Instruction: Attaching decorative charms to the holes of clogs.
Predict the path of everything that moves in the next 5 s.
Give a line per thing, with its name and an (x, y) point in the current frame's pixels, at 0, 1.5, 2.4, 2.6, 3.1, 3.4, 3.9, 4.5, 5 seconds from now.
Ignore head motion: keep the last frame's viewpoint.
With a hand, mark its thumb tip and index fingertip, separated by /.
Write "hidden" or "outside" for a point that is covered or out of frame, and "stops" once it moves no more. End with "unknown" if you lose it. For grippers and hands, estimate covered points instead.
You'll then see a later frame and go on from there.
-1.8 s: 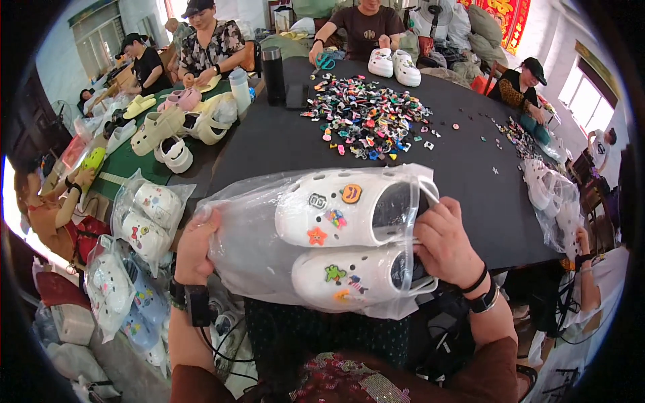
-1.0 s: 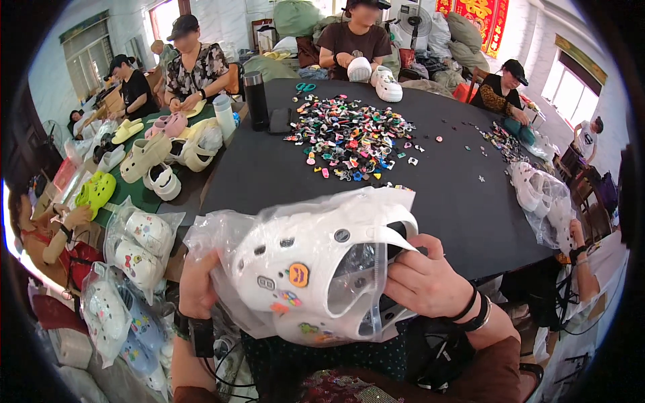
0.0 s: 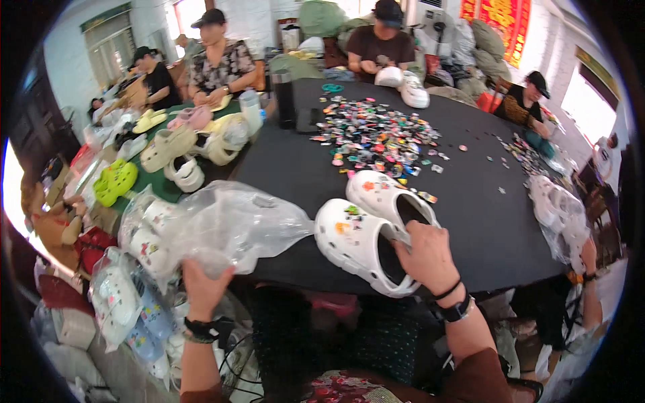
pair of white clogs with star and green charms: (375, 232) (379, 230) (355, 236) (343, 231) (315, 222) stops
clear plastic bag: (234, 227) (134, 158) stops
gray number 8 charm: (329, 234) (329, 234) (329, 234) (329, 234) (329, 234) (329, 234) (362, 226) (357, 225) (402, 194)
left hand: (225, 270)/(189, 252) (215, 219)/(213, 208) (339, 269)/(318, 231) (290, 242)/(299, 209) (290, 208)/(290, 189) (306, 212)/(291, 193) (311, 215)/(293, 209) (311, 216)/(297, 208) (313, 215)/(299, 208)
right hand: (398, 243)/(411, 237) (408, 246)/(416, 234) (400, 265)/(407, 248) (359, 302)/(372, 267) (296, 315)/(302, 274) (347, 268)/(360, 250) (349, 242)/(362, 223) (357, 231)/(361, 226) (404, 191)/(405, 204)

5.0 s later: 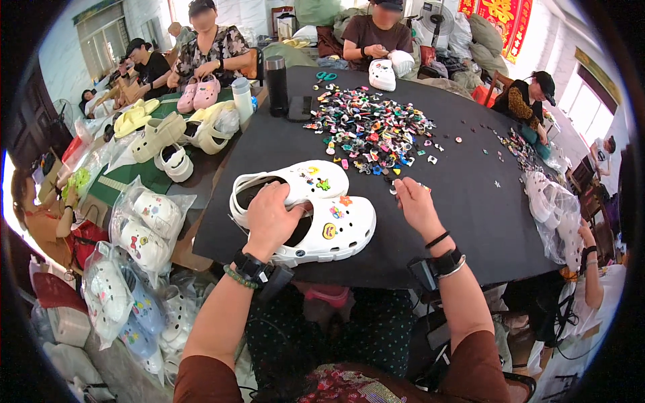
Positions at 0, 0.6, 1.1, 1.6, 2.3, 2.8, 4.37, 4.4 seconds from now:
pair of white clogs with star and green charms: (304, 212) (307, 212) (309, 213) (308, 215) (309, 214) (310, 213) (281, 210) (273, 206)
orange-yellow charm: (312, 170) (312, 170) (318, 171) (315, 171) (316, 172) (338, 142) (373, 187) (373, 187)
left hand: (303, 205)/(288, 199) (306, 209)/(293, 204) (307, 214)/(296, 210) (307, 213)/(294, 209) (309, 211)/(297, 207) (309, 211)/(295, 208) (258, 220)/(246, 217) (249, 217)/(235, 216)
right hand: (397, 181)/(398, 195) (332, 184)/(334, 161) (327, 188)/(328, 168) (320, 176)/(325, 171) (318, 176)/(327, 170) (338, 148)/(342, 156) (404, 236)/(405, 231) (403, 236)/(404, 232)

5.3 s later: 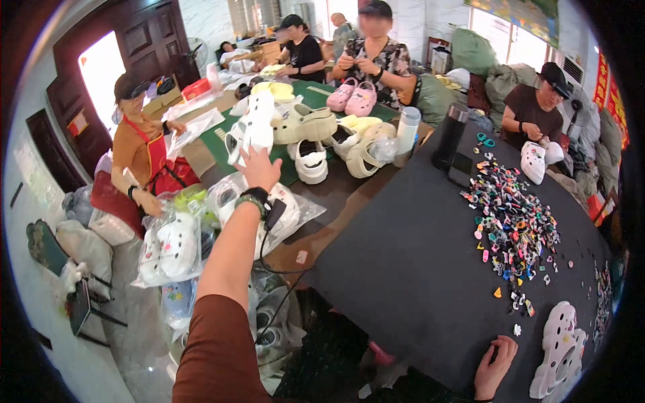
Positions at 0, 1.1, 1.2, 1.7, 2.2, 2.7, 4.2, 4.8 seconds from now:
pair of white clogs with star and green charms: (252, 126) hidden hidden (209, 129) stops
pair of white platform clogs with cartoon charms: (258, 210) (310, 218) (379, 221) (448, 327) (442, 327) (424, 312) (471, 295) (459, 308)
clear plastic bag with printed label: (266, 212) (319, 204) (393, 223) (452, 334) (442, 325) (428, 317) (267, 230) (386, 361)
left hand: (278, 162)/(261, 148) (253, 174)/(272, 166) (304, 187)/(329, 187) (422, 332)/(439, 347) (405, 333)/(430, 331) (339, 288)/(334, 292) (168, 228)/(174, 213) (270, 345)/(284, 318)
right hand: (493, 352)/(495, 348) (486, 342)/(490, 337) (486, 343)/(491, 339) (482, 344)/(491, 337) (495, 316)/(495, 308) (468, 316)/(472, 288) (485, 314)/(496, 311) (404, 380)/(451, 312)

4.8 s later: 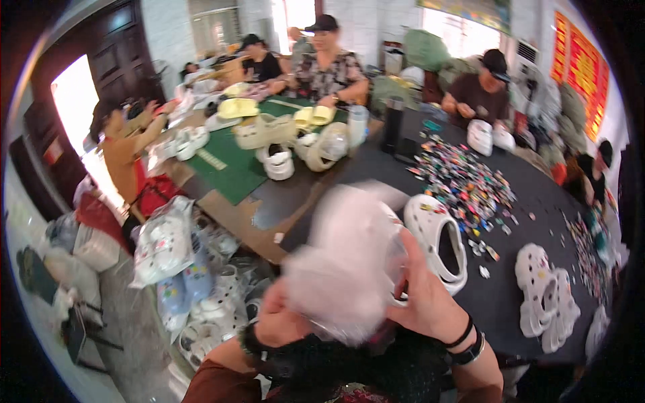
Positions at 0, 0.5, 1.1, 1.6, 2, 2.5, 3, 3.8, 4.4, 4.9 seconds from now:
pair of white platform clogs with cartoon charms: (418, 247) (418, 247) (418, 247) (408, 253) (393, 256) (365, 245) stops
clear plastic bag with printed label: (343, 264) (326, 288) (231, 133) (259, 171) stops
small pink charm: hidden hidden hidden hidden (397, 265) (397, 265) (397, 265) (398, 262) (430, 248) (486, 237)
left hand: (257, 286)/(265, 264) (334, 304)/(322, 259) (205, 148)/(191, 131) (316, 214)/(318, 210) (394, 267)/(384, 251) (366, 245)/(359, 228) stops
right hand: (374, 306)/(392, 234) (374, 309)/(361, 297) (438, 275)/(431, 272) (460, 265)/(470, 252) (418, 295)/(437, 276) (345, 328)/(363, 291) (393, 288)/(414, 263) (396, 269)/(403, 256) (433, 252)/(426, 251) (485, 240)/(490, 241)

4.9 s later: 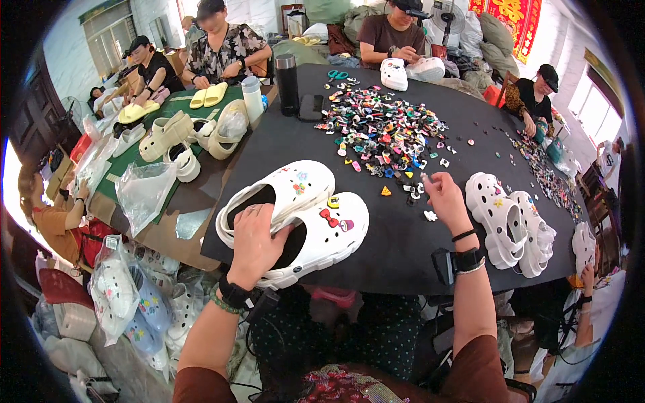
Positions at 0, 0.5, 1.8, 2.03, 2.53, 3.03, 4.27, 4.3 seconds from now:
red bow charm: (330, 218) (330, 218) (324, 216) (323, 215) (325, 209) (359, 180) (393, 187) (393, 187)
left hand: (288, 226)/(274, 214) (288, 230)/(275, 217) (288, 230)/(277, 222) (285, 231)/(276, 221) (286, 229)/(276, 222) (287, 230)/(275, 223) (271, 239)/(251, 221) (270, 238)/(251, 222)
right hand: (424, 182)/(430, 181) (354, 241)/(352, 201) (332, 224)/(333, 214) (330, 224)/(330, 218) (331, 205)/(334, 207) (371, 163)/(367, 171) (384, 235)/(387, 224) (385, 235)/(387, 224)

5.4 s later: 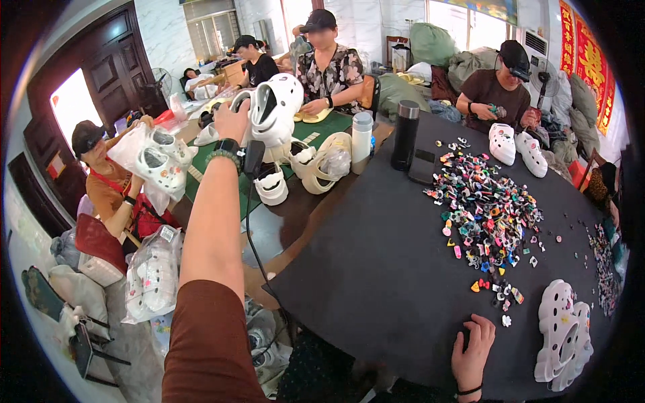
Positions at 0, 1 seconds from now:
pair of white platform clogs with cartoon charms: (268, 109) (309, 127)
left hand: (250, 108)/(239, 111) (210, 230)/(187, 229)

